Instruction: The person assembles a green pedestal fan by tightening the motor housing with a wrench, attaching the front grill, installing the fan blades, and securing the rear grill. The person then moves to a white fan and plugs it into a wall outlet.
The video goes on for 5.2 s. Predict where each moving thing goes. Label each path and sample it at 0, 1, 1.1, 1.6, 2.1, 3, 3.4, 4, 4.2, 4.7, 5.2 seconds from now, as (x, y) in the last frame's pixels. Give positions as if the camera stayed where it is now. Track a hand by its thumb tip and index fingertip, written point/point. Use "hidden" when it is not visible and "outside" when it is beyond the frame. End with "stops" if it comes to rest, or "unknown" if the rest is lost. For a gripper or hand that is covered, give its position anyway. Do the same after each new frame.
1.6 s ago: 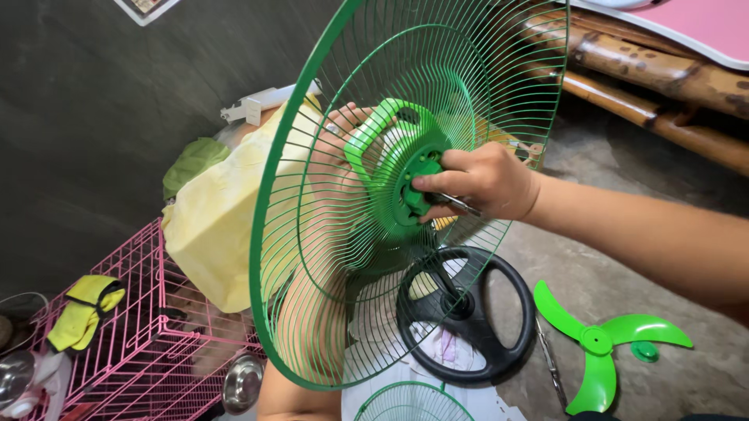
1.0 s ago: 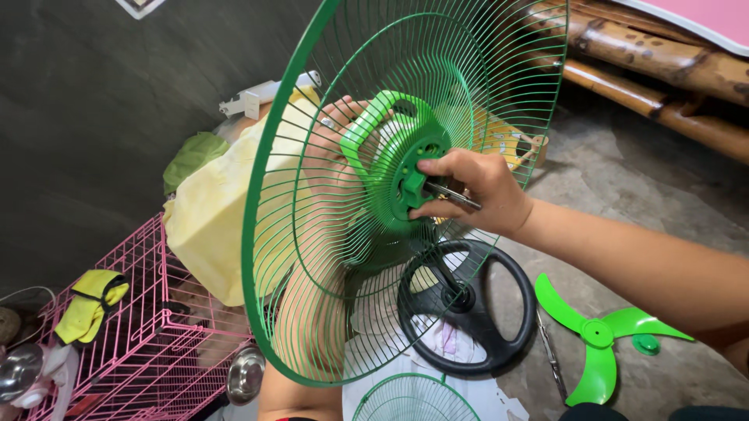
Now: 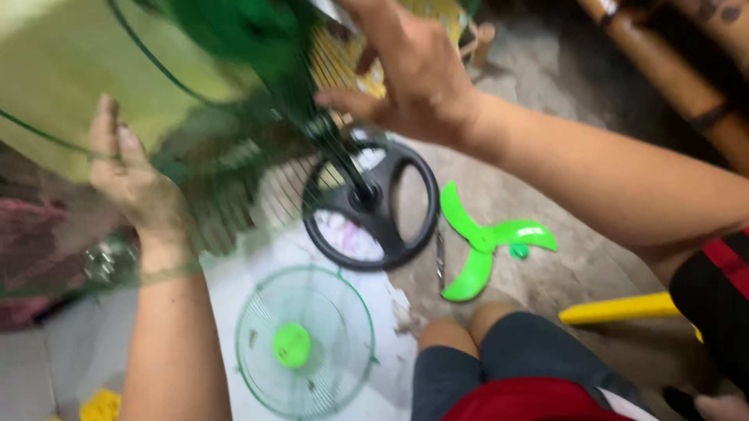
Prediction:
green three-blade fan propeller: (483, 239) (472, 243) (473, 240) (513, 159) (675, 141) hidden (315, 326) hidden hidden hidden outside
left hand: (128, 128)/(112, 96) (438, 243)/(418, 220) (441, 243)/(418, 222) (496, 187)/(462, 163) (535, 143)/(500, 74) (355, 287)/(256, 190) (363, 277)/(278, 201) (455, 198)/(435, 72) (469, 205)/(482, 93) (386, 188)/(385, 82) unknown
right hand: (328, 100)/outside (466, 263)/(474, 227) (469, 258)/(476, 227) (489, 178)/(523, 141) (507, 170)/(646, 0) (381, 274)/(357, 91) (383, 286)/(366, 110) (481, 121)/outside unknown

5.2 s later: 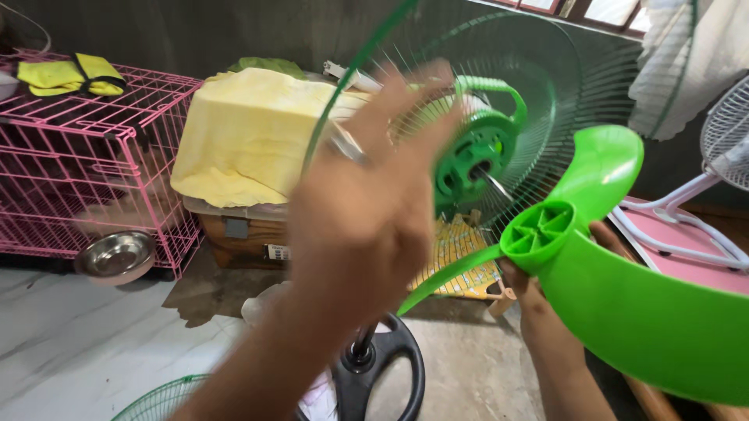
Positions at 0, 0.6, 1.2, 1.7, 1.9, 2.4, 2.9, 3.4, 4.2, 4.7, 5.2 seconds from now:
green three-blade fan propeller: (542, 235) (506, 254) (493, 228) (480, 232) (493, 219) (450, 268) (450, 268) (450, 268) (450, 268) (450, 268) (486, 143)
small green blade cap: outside outside outside outside outside outside outside outside (507, 301) (528, 225) (553, 177)
left hand: (409, 170)/(437, 123) (433, 82)/(436, 80) (445, 136)/(458, 115) (431, 113)/(441, 80) (404, 100)/(413, 58) (421, 296)/(449, 268) outside/(449, 413) outside (466, 333)/(470, 283) (476, 254)/(494, 184) (481, 174)/(440, 144)
right hand: (526, 261)/(539, 237) (516, 264)/(530, 245) (466, 264)/(521, 214) (456, 257)/(504, 205) (452, 251)/(531, 190) (466, 322)/(505, 289) outside outside (494, 312)/(507, 294) (501, 239)/(522, 209) (515, 193)/(546, 162)

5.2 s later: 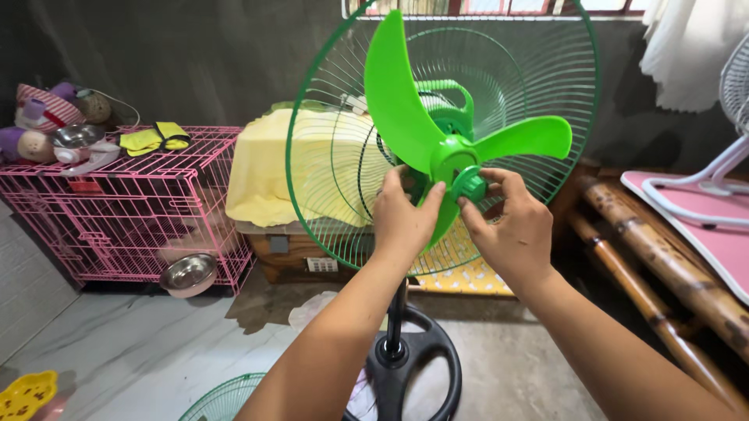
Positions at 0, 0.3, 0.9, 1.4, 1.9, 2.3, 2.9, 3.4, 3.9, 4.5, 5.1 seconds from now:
small green blade cap: (469, 185) (456, 177) (452, 174) (458, 172) (455, 171) (456, 172) (449, 166) (453, 172) stops
left hand: (441, 186)/(412, 167) (439, 168)/(428, 160) (440, 168)/(432, 164) (442, 167)/(434, 164) (443, 167)/(434, 164) (443, 166)/(435, 164) (440, 166)/(437, 168) (442, 167)/(437, 168) (444, 168)/(440, 169) (443, 165)/(439, 172) (443, 157)/(435, 165)
right hand: (461, 199)/(482, 173) (461, 196)/(475, 169) (453, 191)/(467, 167) (452, 190)/(486, 156) (464, 193)/(469, 160) (465, 190)/(473, 165) (454, 188)/(462, 171) (476, 151)/(461, 201) (458, 164)/(466, 198) (451, 184)/(484, 199) (483, 142)/(456, 192)

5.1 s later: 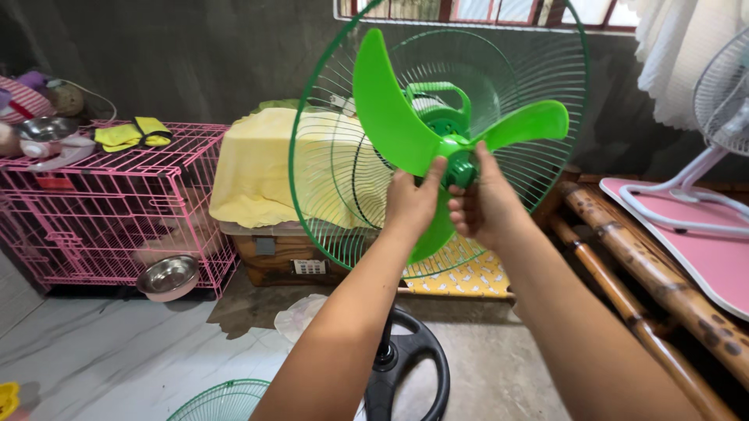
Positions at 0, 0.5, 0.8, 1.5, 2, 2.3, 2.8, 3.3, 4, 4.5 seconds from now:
small green blade cap: (461, 168) (453, 174) (453, 173) (450, 157) hidden hidden hidden hidden hidden hidden
green front grill with logo disc: (220, 402) (220, 402) (220, 402) (220, 402) (220, 402) (220, 402) (220, 402) (220, 402) outside outside
right hand: (480, 146)/(452, 193) (462, 157)/(461, 197) (459, 156)/(473, 198) (450, 164)/(476, 163) unknown

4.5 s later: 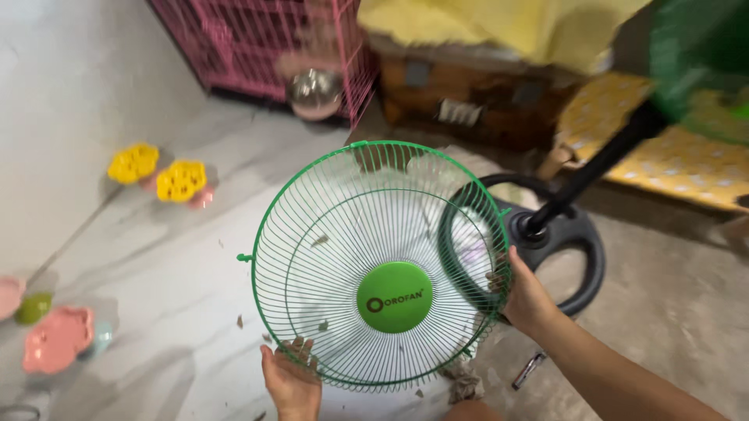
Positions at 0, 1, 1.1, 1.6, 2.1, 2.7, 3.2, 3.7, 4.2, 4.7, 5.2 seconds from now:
green front grill with logo disc: (384, 275) outside outside outside outside outside outside outside outside outside outside
left hand: (262, 352)/(290, 344) (509, 79)/(504, 26) (556, 58)/outside (670, 9)/outside (657, 2)/outside (658, 7)/outside (627, 33)/(585, 9) unknown

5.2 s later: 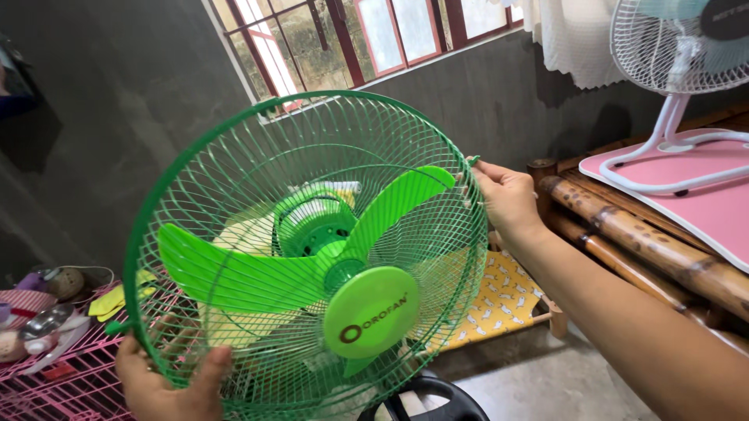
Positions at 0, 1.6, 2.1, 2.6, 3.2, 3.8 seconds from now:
green front grill with logo disc: (328, 269) (326, 272) (346, 279) (339, 293) stops
left hand: (221, 339)/(151, 326) (221, 337)/(131, 312) (237, 327)/(169, 298) (246, 324)/(186, 289) (265, 330)/(162, 296) (257, 332)/(183, 305)
right hand: (471, 169)/(461, 165) (469, 200)/(457, 176) (198, 210)/(147, 161) (178, 297)/(185, 271) (171, 287)/(183, 266) (172, 270)/(158, 262)

